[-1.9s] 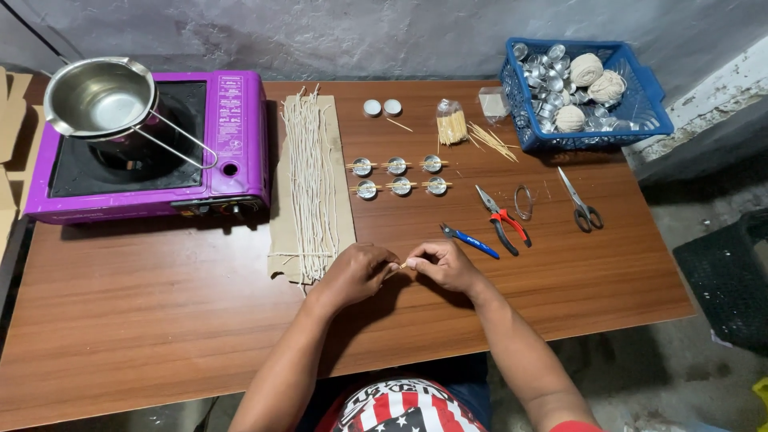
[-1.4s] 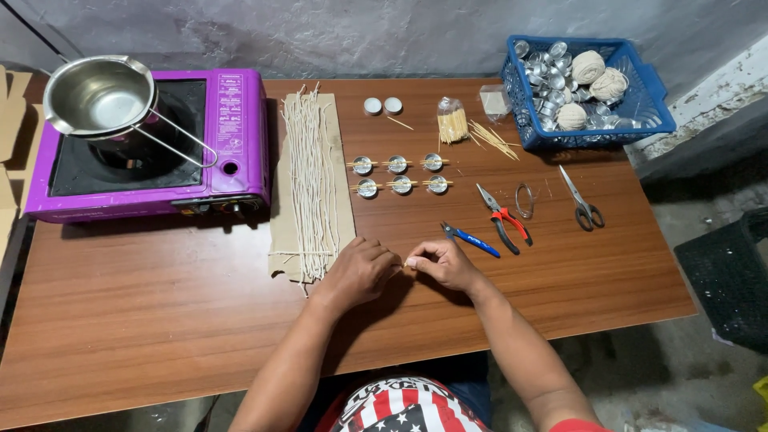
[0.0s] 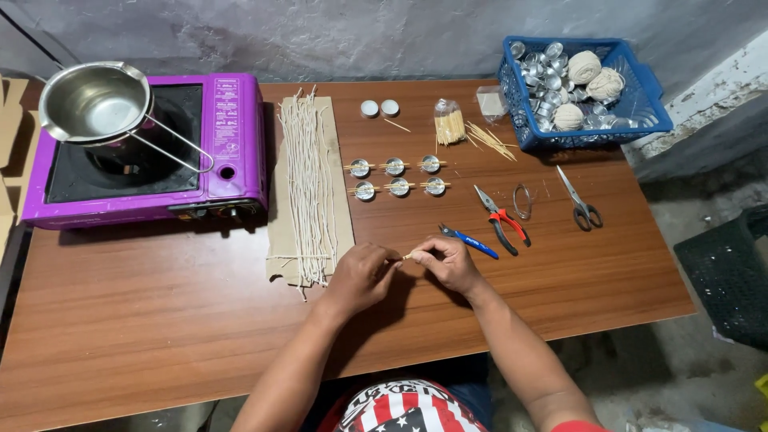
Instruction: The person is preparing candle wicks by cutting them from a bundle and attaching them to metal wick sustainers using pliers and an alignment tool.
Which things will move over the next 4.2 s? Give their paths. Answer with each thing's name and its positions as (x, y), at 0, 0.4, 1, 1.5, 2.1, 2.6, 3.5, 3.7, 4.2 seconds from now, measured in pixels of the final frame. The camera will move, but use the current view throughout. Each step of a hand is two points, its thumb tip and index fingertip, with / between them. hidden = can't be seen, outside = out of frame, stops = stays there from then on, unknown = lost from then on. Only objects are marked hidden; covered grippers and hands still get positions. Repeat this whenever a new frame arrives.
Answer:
pair of wooden toothpicks: (406, 257) (406, 256) (402, 263) (400, 263) (400, 263) (402, 258) (391, 243) (390, 242) (382, 234)
red and black needle-nose pliers: (498, 216) (498, 216) (498, 216) (498, 216) (498, 216) (498, 216) (504, 213) (512, 206) (470, 222)
left hand: (400, 265)/(398, 259) (397, 263)/(400, 259) (395, 271)/(396, 264) (393, 274)/(393, 268) (396, 273)/(399, 268) (395, 263)/(396, 259) (387, 248)/(389, 245) (386, 248)/(387, 244) (384, 245)/(385, 240)
right hand: (412, 254)/(412, 257) (411, 255)/(411, 258) (405, 261)/(406, 264) (406, 261)/(405, 263) (404, 260)/(404, 263) (409, 257)/(409, 259) (501, 222)/(513, 227) (507, 217)/(519, 227) (467, 240)/(475, 244)

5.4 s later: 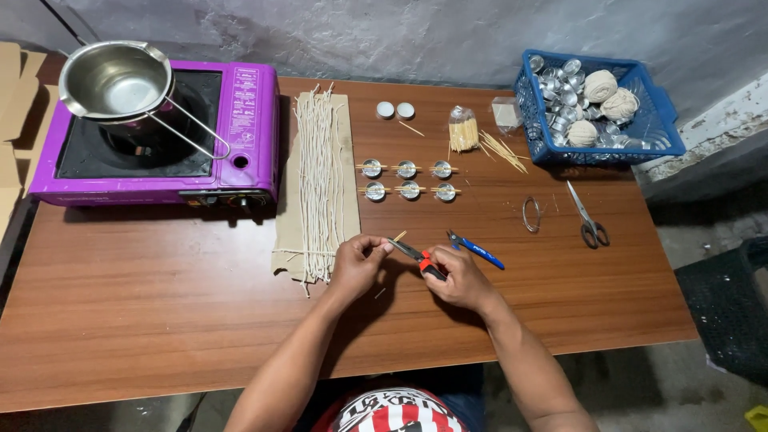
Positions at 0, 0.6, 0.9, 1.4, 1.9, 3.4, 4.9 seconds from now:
pair of wooden toothpicks: (394, 240) (397, 242) (403, 266) (407, 283) (407, 285) stops
red and black needle-nose pliers: (425, 262) (427, 264) (438, 273) (437, 285) (437, 286) stops
left hand: (392, 251)/(392, 248) (396, 250)/(396, 247) (405, 275)/(404, 273) (405, 293)/(406, 288) (406, 294)/(406, 288) (401, 293)/(401, 288) (403, 300)/(403, 294)
right hand: (425, 274)/(436, 273) (429, 279)/(442, 273) (437, 291)/(450, 285) (441, 294)/(451, 291) (439, 296)/(447, 295) (433, 303)/(445, 295) (430, 314)/(442, 301)

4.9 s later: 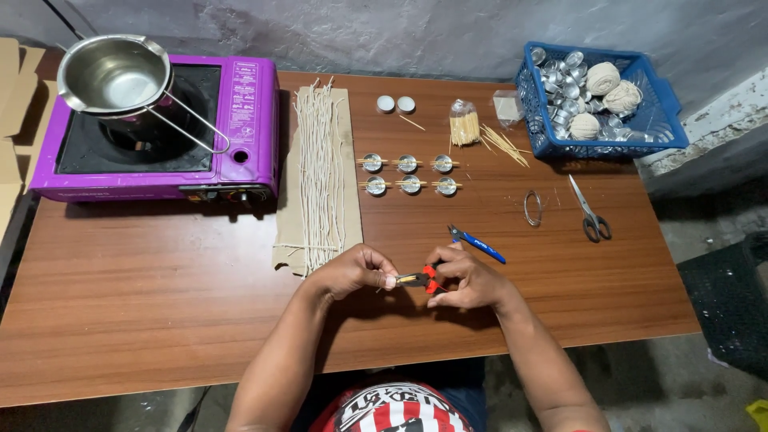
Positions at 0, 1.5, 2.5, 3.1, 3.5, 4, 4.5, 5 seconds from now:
pair of wooden toothpicks: (401, 280) (398, 265) (400, 270) (402, 273) (401, 271) (405, 268) (410, 261) (408, 247)
left hand: (401, 291)/(400, 286) (398, 273)/(399, 269) (400, 281)/(400, 275) (400, 282)/(399, 277) (400, 279)/(401, 274) (402, 276)/(402, 271) (408, 277)/(408, 272) (403, 255)/(401, 251)
right hand: (428, 305)/(440, 293) (431, 278)/(438, 275) (432, 281)/(436, 276) (428, 287)/(429, 278) (431, 285)/(432, 277) (434, 285)/(438, 278) (431, 288)/(439, 280) (421, 293)/(431, 290)

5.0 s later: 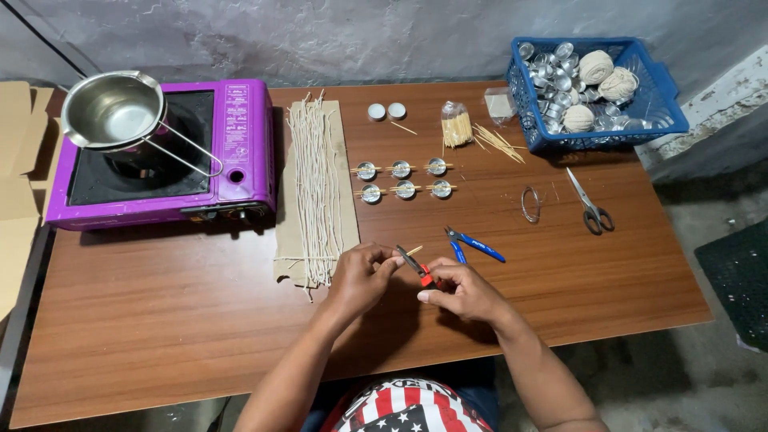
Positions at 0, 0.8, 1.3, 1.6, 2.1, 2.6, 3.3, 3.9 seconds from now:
pair of wooden toothpicks: (407, 254) (406, 252) (403, 250) (403, 249) (402, 249) (400, 247) (385, 247) (393, 256)
red and black needle-nose pliers: (426, 278) (423, 278) (423, 276) (424, 277) (419, 279) (421, 274) (505, 223) (505, 224)
left hand: (402, 262)/(400, 259) (399, 259)/(398, 257) (396, 257)/(395, 254) (396, 257)/(394, 254) (395, 257)/(394, 254) (393, 257)/(393, 253) (380, 255)/(380, 251) (387, 263)/(386, 257)
right hand: (423, 298)/(433, 295) (421, 300)/(436, 293) (423, 297)/(436, 289) (422, 298)/(437, 290) (420, 308)/(436, 296) (427, 300)/(437, 291) (507, 245)/(513, 239) (417, 256)/(413, 248)

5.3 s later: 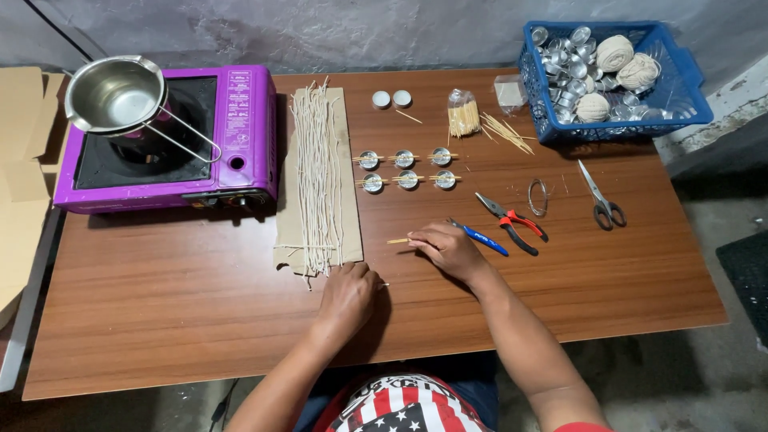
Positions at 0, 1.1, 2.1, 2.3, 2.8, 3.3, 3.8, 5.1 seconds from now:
short piece of white wick: (384, 286) (373, 226) (380, 235) (381, 237) (384, 241) (386, 242) (386, 249) (387, 252)
left hand: (373, 287)/(370, 286) (368, 227)/(370, 223) (378, 237)/(382, 232) (379, 240)/(382, 238) (378, 241)/(383, 242) (384, 251)/(385, 238) (385, 256)/(371, 241) (383, 257)/(383, 252)

